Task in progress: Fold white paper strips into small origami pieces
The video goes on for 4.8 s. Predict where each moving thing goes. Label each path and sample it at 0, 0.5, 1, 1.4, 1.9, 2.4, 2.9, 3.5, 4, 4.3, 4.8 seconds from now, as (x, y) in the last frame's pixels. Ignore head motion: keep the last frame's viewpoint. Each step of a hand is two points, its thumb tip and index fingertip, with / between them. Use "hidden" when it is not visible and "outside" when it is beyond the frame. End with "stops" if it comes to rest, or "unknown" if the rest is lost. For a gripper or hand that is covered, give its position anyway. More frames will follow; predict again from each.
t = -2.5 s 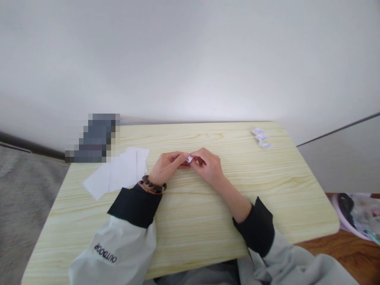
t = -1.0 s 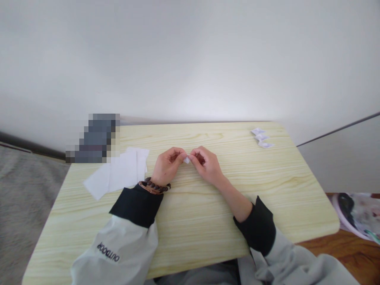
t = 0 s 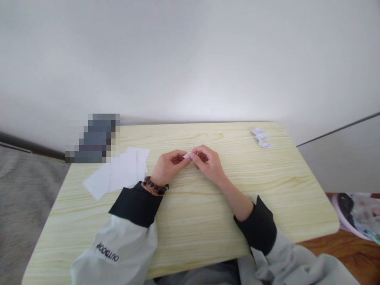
small folded white origami paper: (188, 155) (191, 155) (190, 157) (190, 157) (186, 154) (186, 152) (186, 155) (188, 158) (187, 162) (186, 163) (185, 155)
left hand: (193, 158)/(192, 158) (189, 154)/(189, 156) (189, 156)/(188, 156) (191, 158)/(187, 158) (189, 157)/(185, 154) (190, 156)/(188, 156) (190, 158)/(188, 164) (190, 161)/(185, 173) (193, 166)/(186, 177) (194, 166)/(187, 178) (188, 158)/(186, 169)
right hand: (191, 156)/(191, 157) (192, 153)/(191, 153) (191, 153)/(192, 155) (192, 152)/(191, 155) (190, 155)/(189, 155) (190, 155)/(190, 158) (190, 156)/(190, 158) (190, 157)/(193, 167) stops

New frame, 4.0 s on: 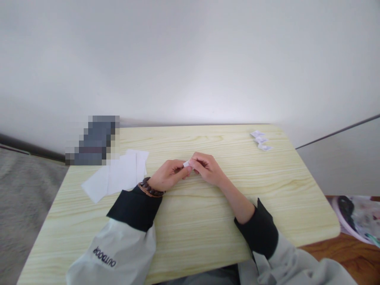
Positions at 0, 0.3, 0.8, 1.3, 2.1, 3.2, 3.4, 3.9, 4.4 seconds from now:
left hand: (193, 168)/(186, 179) (193, 169)/(187, 180) (188, 160)/(186, 172) (189, 159)/(186, 170) (189, 159)/(188, 168) (188, 163)/(187, 170) (188, 160)/(187, 170) (190, 161)/(188, 169) (187, 160)/(188, 163)

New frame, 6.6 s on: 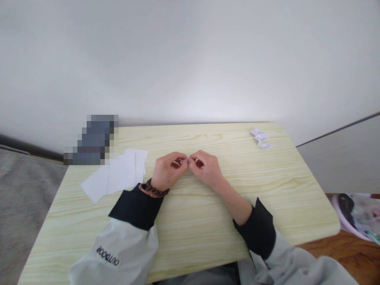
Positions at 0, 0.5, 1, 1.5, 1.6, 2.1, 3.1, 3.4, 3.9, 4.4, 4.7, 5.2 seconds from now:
small folded white origami paper: (188, 162) (188, 160) (188, 161) (188, 161) (188, 161) (187, 160) (187, 156) stops
left hand: (186, 160)/(187, 160) (187, 160)/(188, 158) (188, 160)/(188, 158) (189, 157)/(187, 157) (189, 157)/(187, 156) (188, 157)/(187, 155) (184, 151)/(182, 151) (180, 150)/(179, 150) (184, 157)/(186, 152) (188, 160)/(188, 157) (187, 159)/(188, 158) (188, 158)/(186, 155)
right hand: (190, 160)/(190, 164) (190, 160)/(189, 163) (190, 160)/(189, 162) (192, 158)/(189, 161) (192, 158)/(189, 161) (191, 158)/(187, 157) (193, 154)/(192, 155) (196, 152)/(194, 152) (197, 152)/(194, 152) (195, 156)/(189, 151) (191, 160)/(188, 157) (190, 159)/(190, 158)

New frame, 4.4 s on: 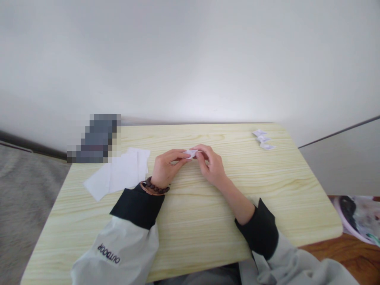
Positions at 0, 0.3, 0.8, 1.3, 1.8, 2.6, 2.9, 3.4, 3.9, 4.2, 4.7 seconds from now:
left hand: (190, 160)/(191, 157) (190, 159)/(191, 158) (190, 158)/(189, 155) (190, 155)/(186, 151) (191, 162)/(194, 158) (188, 159)/(189, 156) (187, 159)/(189, 158) (187, 156)/(188, 158) (186, 156)/(187, 156) (189, 157)/(188, 157) (186, 155)/(185, 151)
right hand: (197, 156)/(192, 151) (193, 159)/(191, 156) (192, 159)/(192, 157) (194, 154)/(195, 154) (194, 155)/(196, 155) (195, 160)/(190, 158) (194, 160)/(191, 159) (193, 158)/(190, 159) (195, 154)/(194, 155) (195, 154)/(194, 157) (192, 160)/(190, 154)

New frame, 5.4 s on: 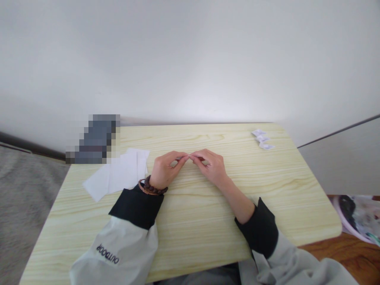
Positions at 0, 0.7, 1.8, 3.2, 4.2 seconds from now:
right hand: (192, 159)/(189, 158) (194, 153)/(191, 154) (195, 152)/(191, 149) (191, 157)/(191, 156) (193, 157)/(191, 158)

